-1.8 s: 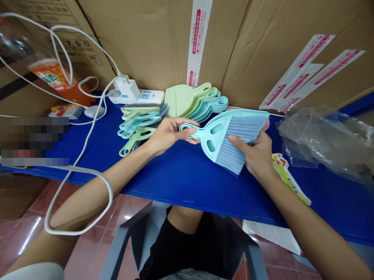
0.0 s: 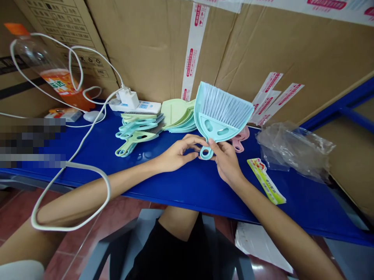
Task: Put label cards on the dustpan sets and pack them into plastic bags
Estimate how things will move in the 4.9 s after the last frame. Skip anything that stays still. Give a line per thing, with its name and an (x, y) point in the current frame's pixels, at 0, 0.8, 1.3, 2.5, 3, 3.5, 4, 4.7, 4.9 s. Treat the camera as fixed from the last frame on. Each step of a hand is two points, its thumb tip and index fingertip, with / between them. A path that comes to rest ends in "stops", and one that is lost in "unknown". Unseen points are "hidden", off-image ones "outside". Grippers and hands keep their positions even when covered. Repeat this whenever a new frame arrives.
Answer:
light blue dustpan and brush set: (221, 117) (236, 124) (233, 130) stops
light green dustpan: (175, 111) (175, 111) (175, 111) (176, 110) (182, 94) (205, 145) (194, 151) (198, 156) (198, 156)
green brush with gray bristles: (140, 117) (140, 117) (140, 117) (140, 117) (140, 117) (140, 117) (140, 117) (150, 97) (200, 117)
left hand: (203, 157)/(209, 149) (185, 143)/(191, 137) (185, 143)/(191, 139) (184, 149)/(193, 151) (184, 149)/(192, 152) (189, 124)/(189, 120) (174, 127)/(176, 121) (146, 109)/(151, 116) (181, 131)/(192, 128)
right hand: (207, 139)/(205, 142) (237, 131)/(242, 126) (236, 140)/(239, 136) (199, 107)/(192, 102) (205, 80)/(201, 79) (176, 168)/(185, 171) (176, 187)/(186, 181) (220, 128)/(213, 136) (233, 118)/(221, 118)

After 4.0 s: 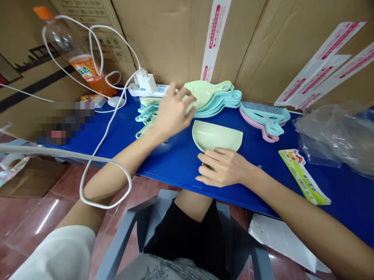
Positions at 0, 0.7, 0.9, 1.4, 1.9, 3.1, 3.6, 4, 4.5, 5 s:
light green dustpan: (217, 138) (225, 141) (225, 141) (225, 141) (225, 141) (225, 141) (220, 145) (219, 144) (223, 151) (256, 107)
green brush with gray bristles: (151, 101) (168, 74) (229, 94) (231, 112) (227, 99) (239, 114) (223, 139) (218, 140) (217, 149) (245, 108)
left hand: (193, 112)/(195, 105) (164, 90)/(169, 99) (202, 114)/(215, 111) (204, 114)/(212, 105) (205, 107)/(203, 102) (219, 125)/(227, 109) (199, 124)/(201, 116) (196, 128)/(203, 117) (209, 122)/(206, 116) (209, 101)/(209, 109)
right hand: (194, 175)/(205, 170) (252, 109)/(241, 121) (272, 95)/(252, 98) (251, 110)/(252, 106) (266, 101)/(268, 103) (254, 105)/(246, 108) (224, 134)/(228, 119) (222, 139)/(230, 113) (222, 143)/(219, 132) (255, 109)/(258, 102)

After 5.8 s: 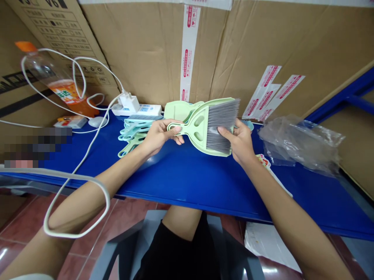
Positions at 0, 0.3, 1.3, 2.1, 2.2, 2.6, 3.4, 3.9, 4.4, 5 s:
light green dustpan: (209, 128) (208, 121) (217, 131) (217, 135) (217, 135) (214, 132) (211, 129) (216, 107) (210, 108) (233, 123)
green brush with gray bristles: (209, 127) (206, 128) (215, 131) (214, 134) (214, 134) (212, 132) (209, 130) (216, 109) (210, 108) (234, 121)
left hand: (187, 128)/(185, 127) (185, 125)/(184, 125) (194, 134)/(192, 131) (194, 133)/(190, 133) (194, 133)/(189, 133) (191, 131)/(191, 128) (187, 128)/(186, 125) (186, 132)/(190, 118) (203, 156)/(208, 147) (199, 145)/(199, 143)
right hand: (216, 127)/(221, 119) (214, 129)/(220, 118) (209, 130)/(230, 116) (209, 130)/(230, 119) (209, 131)/(230, 119) (217, 124)/(227, 120) (231, 115)/(229, 117) (225, 123)/(223, 119) (210, 128)/(212, 120) (245, 122)/(244, 121)

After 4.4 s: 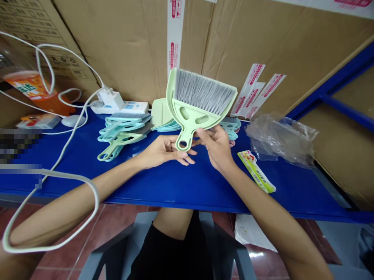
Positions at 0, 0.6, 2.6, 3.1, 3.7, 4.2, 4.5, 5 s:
light green dustpan: (198, 105) (221, 120) stops
green brush with gray bristles: (198, 105) (223, 118) stops
light green dustpan: (161, 112) (161, 112) (181, 155) (178, 152) (178, 152) (178, 152) (178, 152) (197, 157)
green brush with gray bristles: (124, 139) (124, 139) (124, 139) (124, 139) (119, 136) (197, 137) (195, 151) (200, 154)
pile of light blue brushes: (124, 126) (124, 126) (124, 126) (129, 124) (118, 122) (123, 127) (126, 131) (113, 132)
left hand: (191, 155)/(196, 145) (187, 143)/(188, 141) (149, 132)/(158, 132) (130, 129)/(124, 109) (106, 129)/(117, 116) unknown
right hand: (198, 125)/(200, 117) (233, 119)/(232, 118) (200, 181)/(210, 187) (153, 166)/(163, 165) (106, 149)/(112, 150) (218, 161)/(204, 160) (215, 170)/(201, 169) (210, 173)/(210, 163)

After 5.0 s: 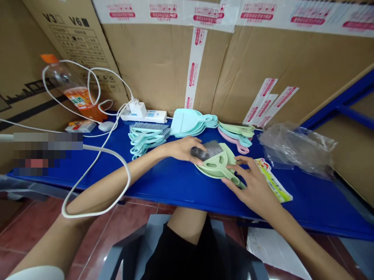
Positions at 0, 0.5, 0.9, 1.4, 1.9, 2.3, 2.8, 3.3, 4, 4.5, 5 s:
light green dustpan: (215, 162) (206, 157) (196, 125) (197, 134) (196, 134) (195, 134) (195, 131) (195, 133) (195, 132) (195, 134) (199, 126)
green brush with gray bristles: (215, 159) (206, 158) (198, 128) (200, 131) (199, 134) (196, 133) (196, 133) (196, 134) (196, 134) (196, 135) (201, 128)
left hand: (202, 164)/(207, 153) (197, 146)/(198, 142) (196, 130)/(193, 120) (195, 129)/(190, 126) (197, 131)/(192, 128) (195, 130)/(191, 127) (195, 130)/(191, 127) (196, 131)/(192, 128) (196, 130)/(193, 127) (197, 133)/(193, 128) (195, 130)/(190, 127)
right hand: (226, 178)/(226, 168) (226, 172)/(240, 182) (223, 135)/(239, 138) (218, 139)/(217, 135) (217, 139)/(216, 138) (216, 140)/(216, 138) (215, 140)/(218, 139) (215, 140)/(218, 139) (216, 140)/(219, 139) (214, 140)/(219, 139) (223, 133)/(229, 134)

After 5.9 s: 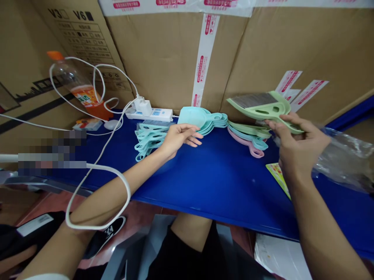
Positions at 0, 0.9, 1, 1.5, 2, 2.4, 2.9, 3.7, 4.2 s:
light blue dustpan: (195, 117) (195, 117) (195, 117) (196, 113) (207, 122) (205, 130) (225, 131) (215, 131) (213, 124)
light blue brush: (152, 131) (152, 131) (152, 131) (152, 131) (144, 112) (179, 101) (216, 130) (216, 132) (220, 128)
left hand: (198, 128)/(200, 130) (204, 137)/(204, 139) (207, 145)/(207, 147) (176, 128)/(176, 129) (150, 119)/(152, 118) (166, 110)/(173, 110) (214, 152)/(212, 143) (204, 140)/(211, 124) (201, 133)/(201, 120)

